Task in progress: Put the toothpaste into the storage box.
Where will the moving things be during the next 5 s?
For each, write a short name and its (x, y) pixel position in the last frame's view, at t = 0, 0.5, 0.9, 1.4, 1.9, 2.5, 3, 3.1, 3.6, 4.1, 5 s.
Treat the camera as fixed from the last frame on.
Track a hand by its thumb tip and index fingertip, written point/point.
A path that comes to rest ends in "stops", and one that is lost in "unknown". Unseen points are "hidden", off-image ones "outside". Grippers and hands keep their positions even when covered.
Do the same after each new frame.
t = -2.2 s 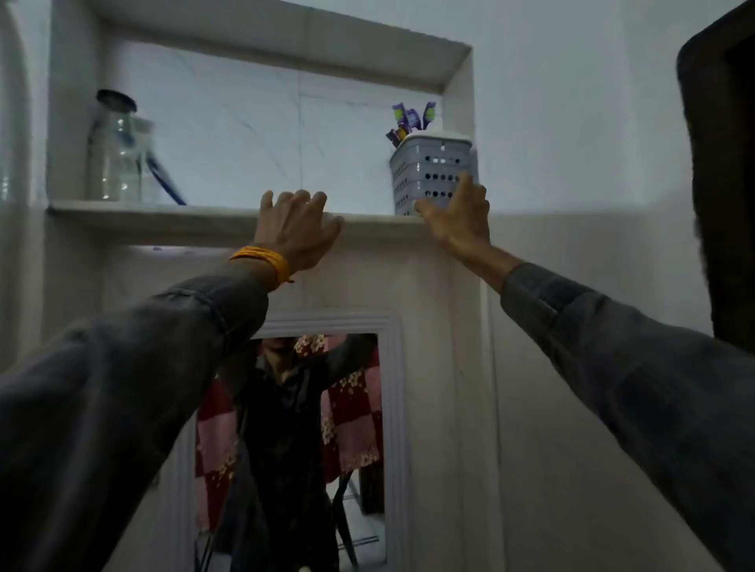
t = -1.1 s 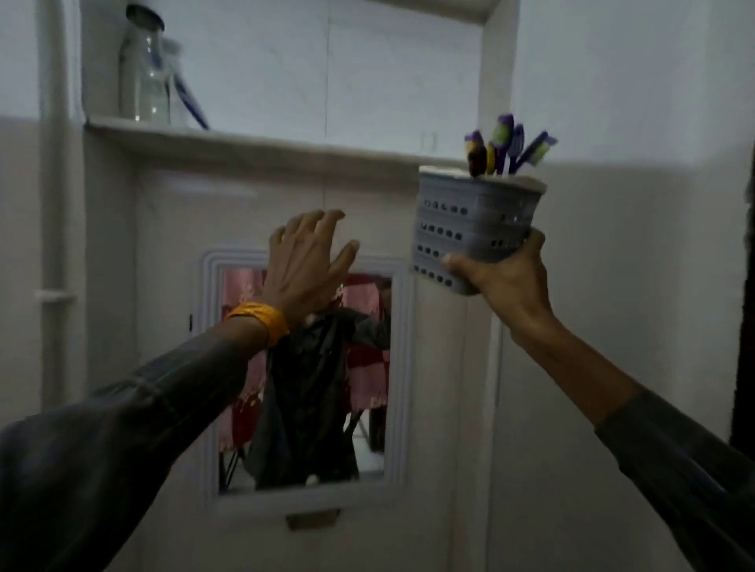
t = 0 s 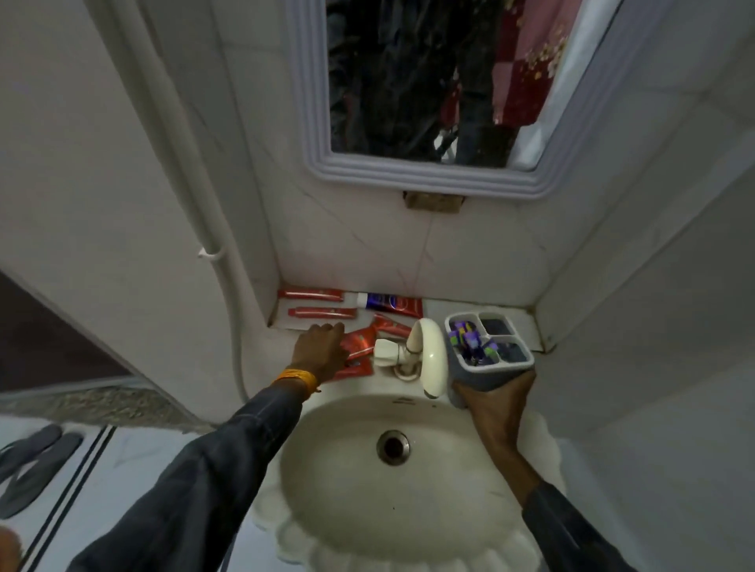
wide red toothpaste tube: (356, 343) (352, 296) (467, 277) (474, 334) stops
slim red toothpaste tube: (350, 372) (350, 372) (350, 372) (350, 372) (350, 372) (403, 277) (462, 332) hidden hidden hidden hidden
slim red toothpaste tube: (322, 313) (322, 313) (322, 313) (322, 313) (322, 313) (322, 313) (322, 313) (322, 313) (336, 315) (396, 258) (491, 336)
left hand: (349, 353)/(340, 334) (354, 303)/(344, 318) (463, 283)/(456, 277) (469, 331)/(466, 327) (357, 346)/(348, 346) (410, 271)/(400, 270) (453, 319)/(460, 321) (446, 316)/(454, 316) (323, 323)/(329, 302) (409, 275)/(402, 262) (470, 297)/(463, 295)

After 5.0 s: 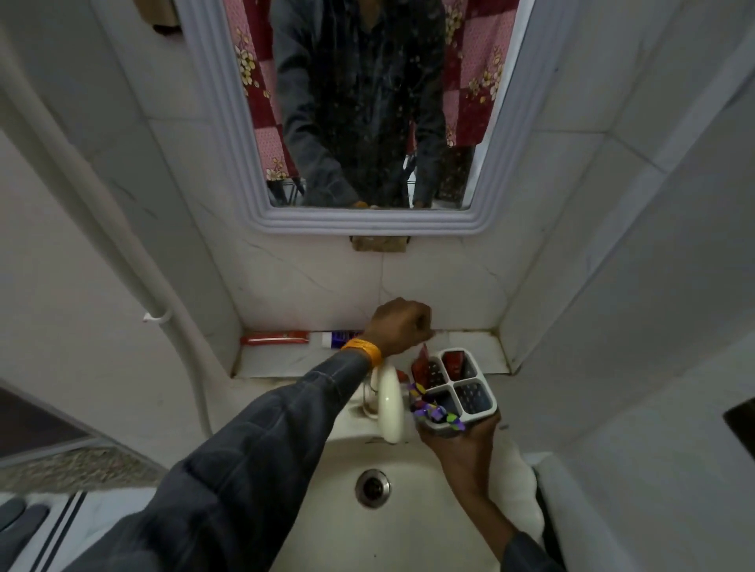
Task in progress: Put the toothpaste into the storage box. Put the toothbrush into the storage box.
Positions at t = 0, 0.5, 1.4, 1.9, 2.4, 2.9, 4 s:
grey perforated storage box: (454, 390) (454, 390) (454, 396) (457, 399) (456, 394) (456, 393) (458, 408)
red and blue Colgate tube: (342, 340) (368, 338) (462, 318) (468, 372) (464, 367) stops
slim red toothpaste tube: (275, 337) (275, 337) (275, 337) (275, 337) (275, 337) (298, 346) (478, 399)
left hand: (428, 331)/(422, 330) (354, 347)/(349, 339) (473, 332)/(461, 315) (467, 355)/(459, 352) (384, 319)/(385, 316) (301, 355)/(292, 341) (466, 390)/(466, 391)

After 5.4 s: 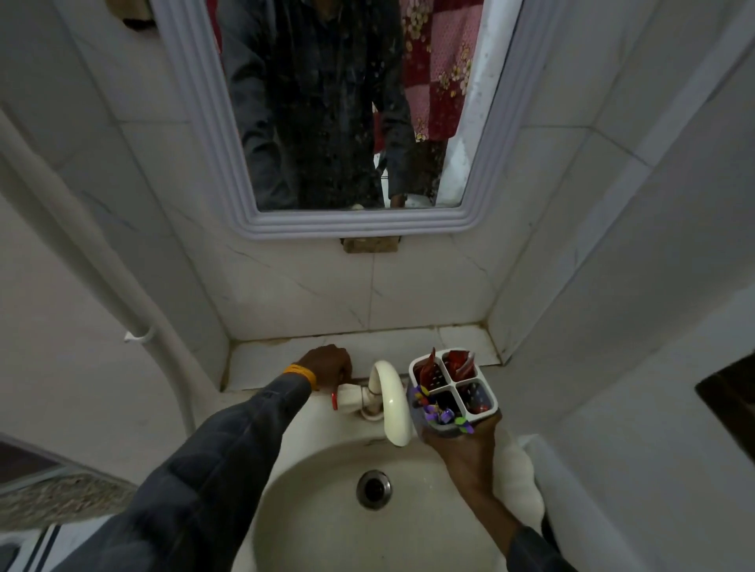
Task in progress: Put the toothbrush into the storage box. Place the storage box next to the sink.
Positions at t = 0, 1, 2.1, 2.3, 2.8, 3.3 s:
grey perforated storage box: (453, 390) (453, 391) (458, 399) (460, 383) (478, 325) (481, 325)
small red toothpaste tube: (339, 393) (414, 309) (469, 387) (501, 323) stops
left hand: (344, 383)/(343, 382) (398, 281)/(399, 281) (476, 370)/(467, 366) (438, 315)/(426, 299) (428, 311)/(413, 281) (428, 309)/(412, 280)
right hand: (420, 435)/(464, 392) (417, 433)/(469, 393) (419, 429)/(466, 393) (431, 413)/(479, 386) (447, 345)/(501, 330) (450, 351)/(526, 324)

